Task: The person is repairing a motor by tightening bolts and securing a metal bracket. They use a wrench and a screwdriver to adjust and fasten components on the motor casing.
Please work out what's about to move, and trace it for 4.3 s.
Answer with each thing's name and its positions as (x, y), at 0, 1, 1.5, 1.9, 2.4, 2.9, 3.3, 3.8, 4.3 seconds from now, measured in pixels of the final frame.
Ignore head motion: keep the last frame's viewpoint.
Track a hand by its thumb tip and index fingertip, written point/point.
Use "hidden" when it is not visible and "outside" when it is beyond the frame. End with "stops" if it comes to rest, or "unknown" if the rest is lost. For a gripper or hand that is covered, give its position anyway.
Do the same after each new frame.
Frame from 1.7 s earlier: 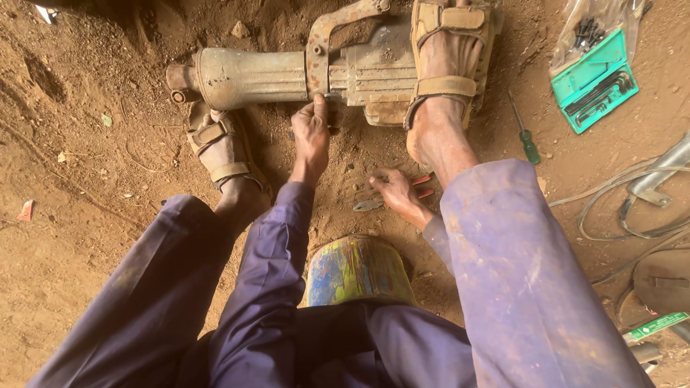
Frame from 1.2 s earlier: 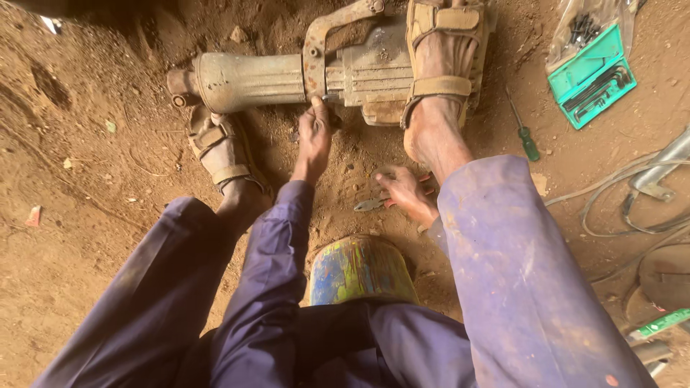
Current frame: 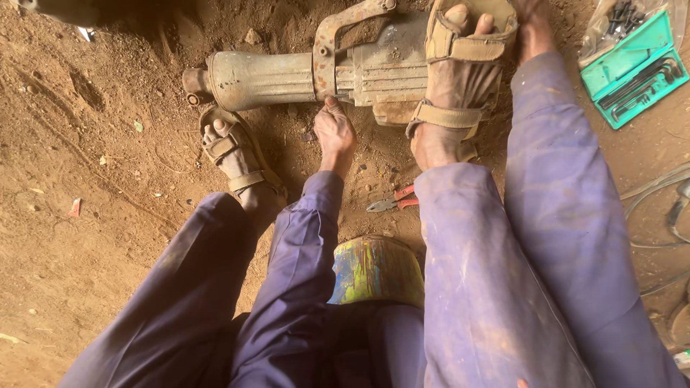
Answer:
metal pipe: hidden hidden hidden outside (269, 160) (363, 176) (357, 184) (361, 186) (365, 185)
L-shaped hex key: (339, 101) (335, 111) stops
left hand: (324, 77)/(342, 114) (314, 94)/(327, 101) unknown
right hand: outside (431, 126)/(433, 126) (421, 118)/(426, 114) (420, 124)/(427, 117) (343, 222)/(358, 185) (364, 188)/(366, 191) (347, 186)/(348, 184) (358, 177)/(355, 183) (360, 184)/(356, 185)

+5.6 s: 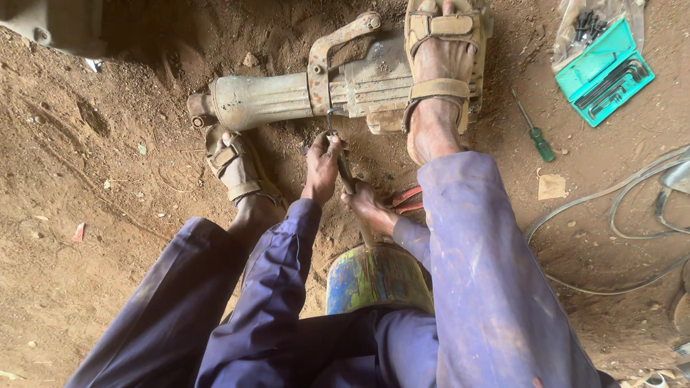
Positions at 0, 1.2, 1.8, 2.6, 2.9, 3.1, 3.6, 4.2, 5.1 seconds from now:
metal pipe: (351, 192) (252, 95) (266, 78) (292, 151) stops
L-shaped hex key: (330, 124) (329, 124) (329, 124) hidden hidden hidden (345, 95) (336, 125) (335, 118)
left hand: (338, 135)/(342, 134) (312, 89)/(326, 117) (310, 158)/(309, 156) (321, 81)/(318, 99) (308, 72)/(305, 63) (326, 81)/(314, 58) (331, 90)/(325, 67) (336, 125)/(333, 133) (334, 110)/(332, 131)
right hand: (341, 194)/(340, 193) (313, 202)/(296, 202) (349, 196)/(349, 196) (368, 196)/(367, 193) (374, 193)/(373, 188) (377, 183)/(375, 180) (380, 176)/(378, 173) (364, 182)/(363, 180) (372, 191)/(373, 187)

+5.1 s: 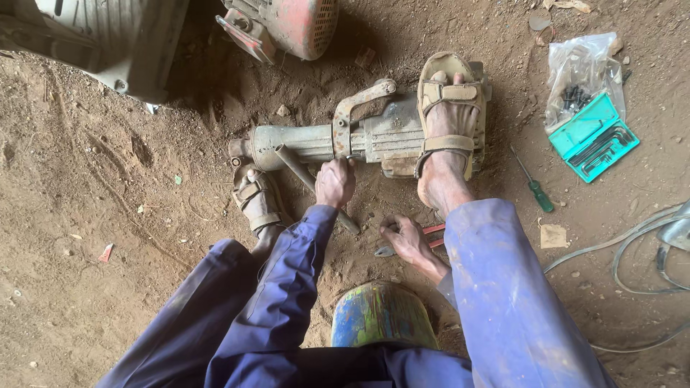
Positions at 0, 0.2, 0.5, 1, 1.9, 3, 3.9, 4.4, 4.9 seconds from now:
left hand: (351, 155)/(348, 174) (352, 157)/(344, 168) (349, 158)/(346, 159) (351, 163)/(344, 165) (321, 103)/(317, 104) (339, 138)/(333, 132) (348, 167)/(347, 160) (348, 155)/(349, 155) (341, 149)/(348, 148)
right hand: (381, 230)/(383, 227) (382, 232)/(384, 231) (388, 226)/(388, 224) (385, 214)/(384, 210) (409, 181)/(407, 177) (386, 229)/(387, 230) (368, 197)/(359, 188) (360, 184)/(349, 180) (354, 185)/(343, 189)

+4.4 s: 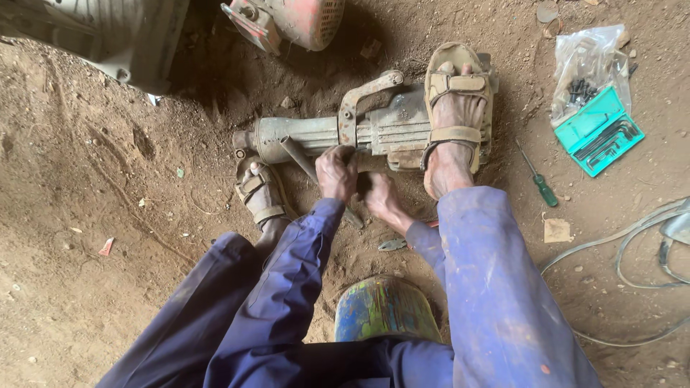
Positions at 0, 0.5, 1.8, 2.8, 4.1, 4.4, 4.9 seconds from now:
left hand: (353, 148)/(354, 148) (345, 142)/(352, 141) (354, 172)/(363, 164) (356, 167)/(365, 162) (352, 165)/(357, 165) (352, 176)/(354, 170) (357, 196)/(361, 185)
right hand: (365, 177)/(353, 173) (359, 178)/(349, 182) (383, 218)/(379, 213) (388, 227)/(386, 221) (394, 225)/(393, 219) (390, 224)/(389, 218) (403, 202)/(401, 196)

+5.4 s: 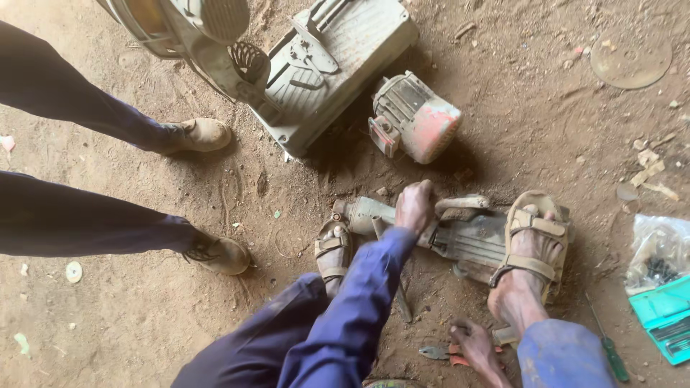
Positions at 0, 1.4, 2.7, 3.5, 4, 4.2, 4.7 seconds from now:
left hand: (433, 197)/(432, 199) (418, 232)/(417, 228) (430, 246)/(425, 260) (431, 246)/(430, 254) (440, 242)/(429, 252) (442, 241)/(436, 252) (440, 243)/(437, 253)
right hand: (453, 329)/(450, 323) (484, 275)/(482, 270) (436, 333)/(433, 337) (463, 301)/(458, 304) (455, 315)/(454, 322) (445, 331)/(446, 343) (444, 327)/(444, 335)

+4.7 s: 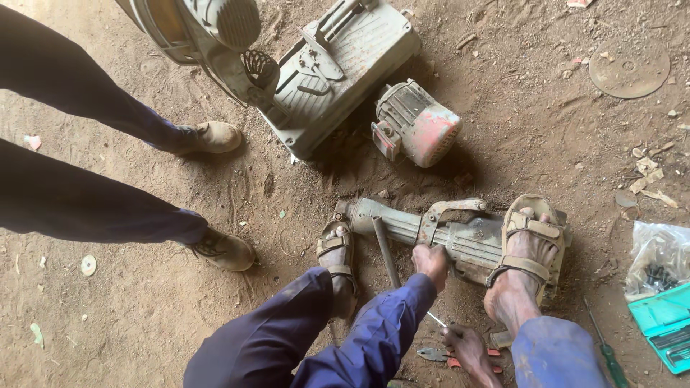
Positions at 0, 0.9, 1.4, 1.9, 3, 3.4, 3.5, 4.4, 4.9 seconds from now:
L-shaped hex key: (438, 320) (442, 297) (421, 266) (424, 263) (419, 254) (417, 259) (417, 259) (423, 243) (427, 248)
left hand: (440, 246)/(437, 255) (431, 264)/(424, 267) (419, 252)/(419, 253) (423, 250)/(423, 249) (422, 245)/(419, 254) (409, 273)/(415, 270) (410, 281)/(416, 274) (428, 205)/(424, 214) (428, 216)/(422, 211)
right hand: (443, 330)/(443, 339) (467, 298)/(464, 301) (432, 300)/(430, 282) (430, 328)/(430, 321) (433, 328)/(432, 324) (437, 330)/(434, 326) (436, 329)/(435, 326) (445, 333)/(443, 328) (443, 336)/(442, 331)

